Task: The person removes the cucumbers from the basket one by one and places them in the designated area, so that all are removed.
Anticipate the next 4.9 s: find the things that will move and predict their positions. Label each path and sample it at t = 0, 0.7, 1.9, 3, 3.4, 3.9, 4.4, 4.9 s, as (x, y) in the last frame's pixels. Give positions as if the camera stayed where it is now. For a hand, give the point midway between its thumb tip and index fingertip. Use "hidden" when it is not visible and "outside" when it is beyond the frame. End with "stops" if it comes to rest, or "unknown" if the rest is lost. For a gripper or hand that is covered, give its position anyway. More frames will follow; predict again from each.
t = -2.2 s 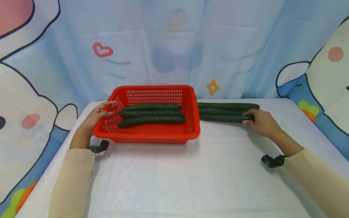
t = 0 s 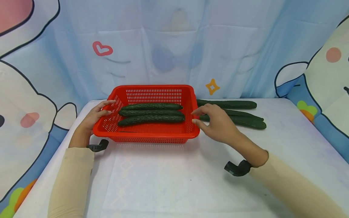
dark green cucumber: hidden hidden hidden (149, 134) (149, 134) (149, 129) (148, 126) (146, 124)
right hand: (202, 119) (166, 128) (166, 131) (169, 133) (168, 133) (164, 129) (162, 125) (160, 123)

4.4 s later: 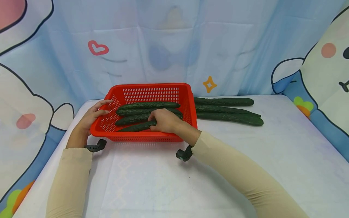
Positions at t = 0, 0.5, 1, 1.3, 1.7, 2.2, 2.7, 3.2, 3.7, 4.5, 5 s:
dark green cucumber: (146, 125) (144, 123) (141, 121) (141, 119) (146, 117) (155, 121) (170, 129) (209, 124) (233, 120) (232, 124) (228, 123)
right hand: (159, 124) (158, 122) (158, 120) (158, 118) (164, 116) (176, 122) (193, 129) (230, 127) (253, 126) (251, 127) (244, 125)

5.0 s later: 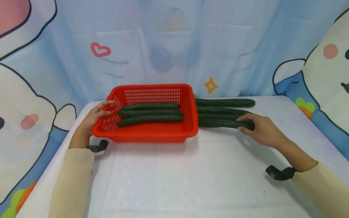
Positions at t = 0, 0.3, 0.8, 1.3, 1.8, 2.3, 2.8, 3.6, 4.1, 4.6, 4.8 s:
right hand: (246, 126) (246, 125) (245, 123) (245, 125) (245, 126) (246, 126) (246, 127) (247, 125) (247, 125) (245, 123) (240, 120)

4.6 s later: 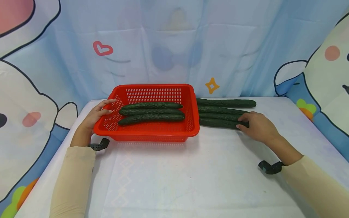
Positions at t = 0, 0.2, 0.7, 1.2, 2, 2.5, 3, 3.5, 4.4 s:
dark green cucumber: (152, 117) (152, 117) (152, 117) (152, 117) (152, 117) (152, 118) (152, 119) (152, 123) (152, 132)
right hand: (246, 123) (241, 120) (211, 119) (184, 122) (173, 122) (173, 124) (176, 122) (176, 125) (176, 131)

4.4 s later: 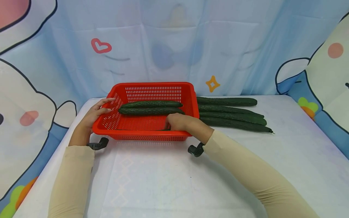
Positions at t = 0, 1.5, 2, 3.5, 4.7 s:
dark green cucumber: (152, 131) (152, 130) (152, 128) (151, 118) (165, 108)
right hand: (176, 130) (176, 130) (174, 127) (171, 114) (198, 107)

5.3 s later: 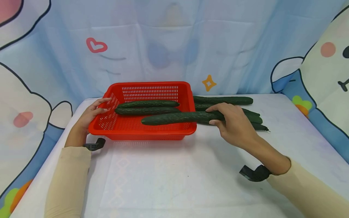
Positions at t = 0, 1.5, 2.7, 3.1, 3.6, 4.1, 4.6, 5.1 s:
dark green cucumber: (188, 117) (232, 129) (230, 129) (228, 129) (228, 129) (222, 129) stops
right hand: (217, 116) (260, 127) (255, 130) (254, 130) (255, 130) (255, 128) (247, 124) (216, 116)

